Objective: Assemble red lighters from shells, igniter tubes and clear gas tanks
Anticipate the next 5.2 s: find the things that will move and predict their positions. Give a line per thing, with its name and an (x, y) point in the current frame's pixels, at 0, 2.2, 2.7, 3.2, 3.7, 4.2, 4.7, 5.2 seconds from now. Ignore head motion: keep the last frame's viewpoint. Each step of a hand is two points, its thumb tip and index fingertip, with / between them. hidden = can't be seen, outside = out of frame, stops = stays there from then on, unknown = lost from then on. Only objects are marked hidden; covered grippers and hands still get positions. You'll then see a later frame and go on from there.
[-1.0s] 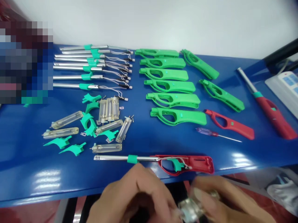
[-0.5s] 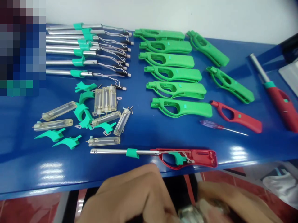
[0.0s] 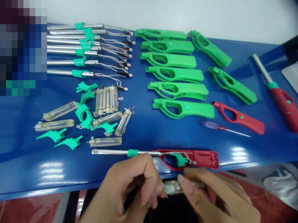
clear gas tank: (182, 186) (176, 174) (232, 164) (220, 160) (223, 161) (215, 160) (209, 157) (214, 161)
red lighter body with igniter tube: (173, 159) (173, 159) (173, 159) (180, 155) (183, 154) (179, 156) (177, 157) (176, 156)
right hand: (186, 178)/(183, 176) (188, 179)/(185, 173) (238, 173)/(239, 160) (227, 163)/(226, 156) (223, 160)/(229, 156) (213, 161)/(215, 154) (210, 161)/(212, 153) (214, 162)/(217, 156)

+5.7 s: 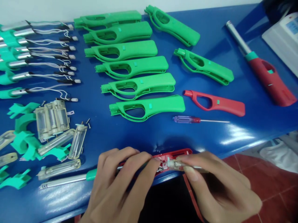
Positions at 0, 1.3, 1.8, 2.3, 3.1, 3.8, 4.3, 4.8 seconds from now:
clear gas tank: (182, 165) (180, 164) (178, 164) (175, 160) (177, 165) (176, 166) stops
left hand: (154, 188)/(155, 160) (154, 181)/(156, 161) (154, 190)/(156, 163) (143, 165)/(153, 156) (143, 169)/(154, 164) (147, 186)/(154, 165) (147, 183)/(155, 165) (143, 175)/(155, 163)
right hand: (184, 164)/(182, 159) (183, 164)/(177, 161) (181, 165)/(175, 160) (182, 163)/(176, 162) (181, 164)/(177, 165) (180, 167)/(175, 168) stops

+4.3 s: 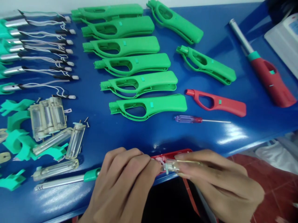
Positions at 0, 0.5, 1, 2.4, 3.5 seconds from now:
left hand: (148, 184)/(156, 165) (143, 176)/(156, 163) (156, 193)/(157, 163) (144, 175)/(156, 163) (151, 169)/(159, 163)
right hand: (182, 167)/(176, 169) (182, 166)/(176, 169) (187, 165)/(182, 160) (183, 163)/(178, 164) (181, 165)/(176, 166)

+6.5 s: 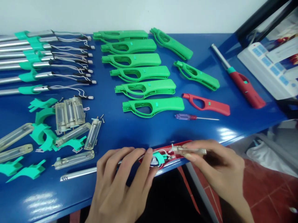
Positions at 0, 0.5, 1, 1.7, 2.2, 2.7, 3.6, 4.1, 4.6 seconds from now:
clear gas tank: (189, 151) (186, 150) (182, 149) (180, 148) (180, 149) (180, 149) (180, 149) (180, 149) hidden
red lighter cover shell: (208, 105) (208, 105) (208, 105) (208, 105) (208, 105) (208, 105) (207, 104) (208, 100) (170, 154)
left hand: (147, 165)/(152, 153) (162, 169)/(168, 156) (154, 168)/(165, 154) (153, 167)/(167, 154) (150, 166)/(166, 156) (125, 172)/(139, 165) (122, 163)/(133, 157) (120, 163)/(134, 153) (128, 164)/(129, 153)
right hand: (183, 152)/(184, 150) (184, 149)/(183, 147) (184, 149)/(179, 145) (189, 151)/(178, 144) (189, 149)/(177, 143) (216, 140)/(207, 139) (220, 109)/(217, 100) (216, 105)/(217, 98) (204, 156)/(190, 145)

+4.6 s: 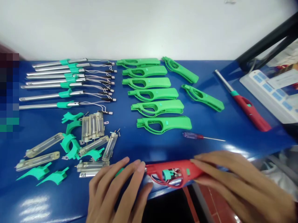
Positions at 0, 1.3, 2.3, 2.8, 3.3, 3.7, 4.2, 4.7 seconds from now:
red lighter cover shell: (179, 172) (173, 172) (172, 170) (172, 171) (172, 167) (174, 172) (172, 168) (170, 168)
left hand: (139, 177)/(142, 167) (123, 180)/(145, 164) (124, 176)/(146, 164) (128, 179)/(145, 163) (122, 180)/(146, 165) (141, 178)/(153, 162) (172, 174)/(170, 161) (173, 173)/(170, 161)
right hand: (213, 177)/(199, 164) (197, 183)/(183, 167) (186, 173)/(180, 167) (186, 174)/(179, 168) unknown

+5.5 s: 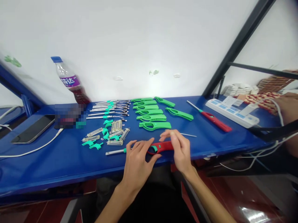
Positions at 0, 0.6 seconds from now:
left hand: (158, 152)/(155, 140) (124, 151)/(130, 152)
right hand: (173, 134)/(162, 139) (158, 153)/(157, 142)

